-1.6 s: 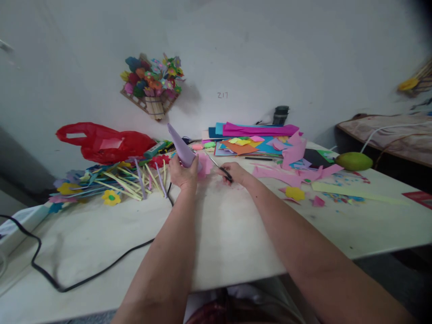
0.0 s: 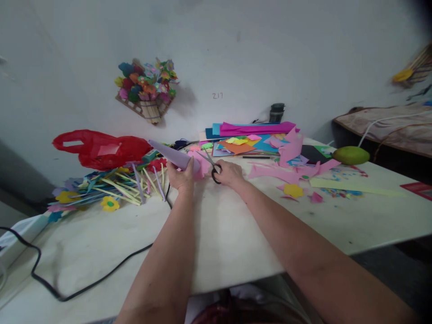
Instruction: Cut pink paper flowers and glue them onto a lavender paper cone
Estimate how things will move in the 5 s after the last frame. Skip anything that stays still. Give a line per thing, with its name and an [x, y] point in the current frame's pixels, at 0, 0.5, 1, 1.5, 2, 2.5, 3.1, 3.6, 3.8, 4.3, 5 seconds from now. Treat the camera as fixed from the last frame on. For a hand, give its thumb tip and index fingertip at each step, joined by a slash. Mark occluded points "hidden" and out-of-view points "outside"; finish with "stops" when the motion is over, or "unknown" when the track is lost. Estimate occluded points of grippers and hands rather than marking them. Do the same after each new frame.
lavender paper cone with pink scalloped base: [184, 160] [184, 160] [184, 160] [184, 160] [184, 160] [194, 158] [200, 163] [198, 160] [197, 159] [187, 159] [182, 160]
black-handled scissors: [214, 167] [214, 167] [214, 167] [214, 166] [219, 162] [224, 163] [223, 163] [217, 167] [215, 169] [222, 164] [221, 170]
left hand: [193, 159]/[178, 163] [193, 158]/[178, 162] [193, 158]/[178, 162] [193, 158]/[178, 163] [193, 159]/[179, 161] [202, 164]/[187, 155] [205, 167]/[197, 155] [208, 165]/[194, 157] [207, 166]/[194, 163] [195, 160]/[182, 161] [191, 159]/[179, 162]
right hand: [212, 172]/[215, 166] [212, 172]/[215, 166] [212, 172]/[215, 166] [213, 172]/[216, 166] [215, 167]/[218, 164] [219, 164]/[221, 164] [218, 165]/[221, 165] [215, 171]/[216, 169] [212, 175]/[213, 170] [218, 167]/[219, 164] [211, 171]/[217, 174]

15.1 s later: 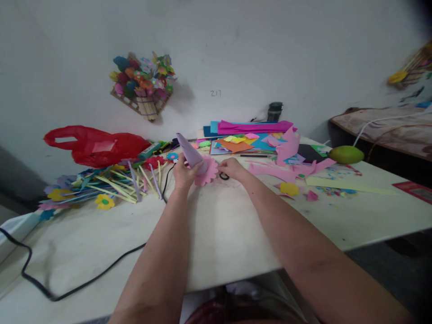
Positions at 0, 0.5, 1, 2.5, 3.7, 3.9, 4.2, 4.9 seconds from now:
lavender paper cone with pink scalloped base: [194, 157] [194, 159] [197, 159] [179, 157] stops
left hand: [202, 163]/[191, 155] [201, 166]/[191, 157] [206, 164]/[188, 160] [190, 157]/[177, 158] stops
right hand: [217, 169]/[217, 172] [232, 164]/[229, 165] [226, 170]/[226, 165] [214, 169]/[219, 172] [210, 170]/[217, 175] stops

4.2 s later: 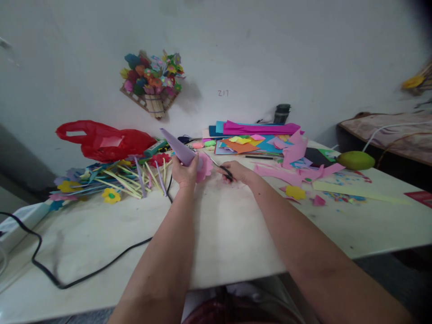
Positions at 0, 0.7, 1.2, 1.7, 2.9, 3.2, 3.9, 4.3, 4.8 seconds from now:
lavender paper cone with pink scalloped base: [186, 155] [186, 155] [186, 154] [187, 154] [183, 157] [184, 157] [196, 158] [192, 156] [187, 154]
left hand: [197, 155]/[184, 158] [197, 155]/[184, 158] [197, 156]/[184, 158] [198, 155]/[185, 158] [193, 154]/[179, 156] [196, 156]/[181, 155] [206, 167]/[192, 163] [201, 161]/[189, 160] [196, 157]/[184, 157]
right hand: [215, 169]/[221, 174] [216, 170]/[221, 175] [216, 172]/[221, 176] [216, 174]/[221, 176] [213, 173]/[216, 166] [217, 165]/[221, 167] [216, 165]/[225, 170] [216, 167]/[223, 172] [216, 168]/[220, 174]

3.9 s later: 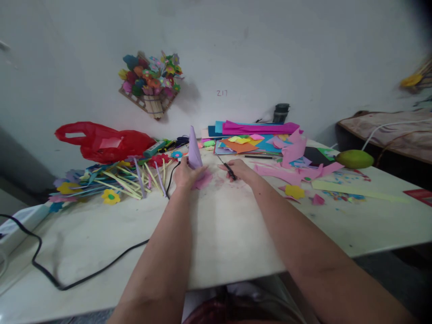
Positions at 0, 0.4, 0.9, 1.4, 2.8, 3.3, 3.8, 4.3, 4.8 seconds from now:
lavender paper cone with pink scalloped base: [195, 158] [191, 157] stops
left hand: [205, 167]/[192, 163] [200, 161]/[188, 160] [195, 157]/[183, 158] stops

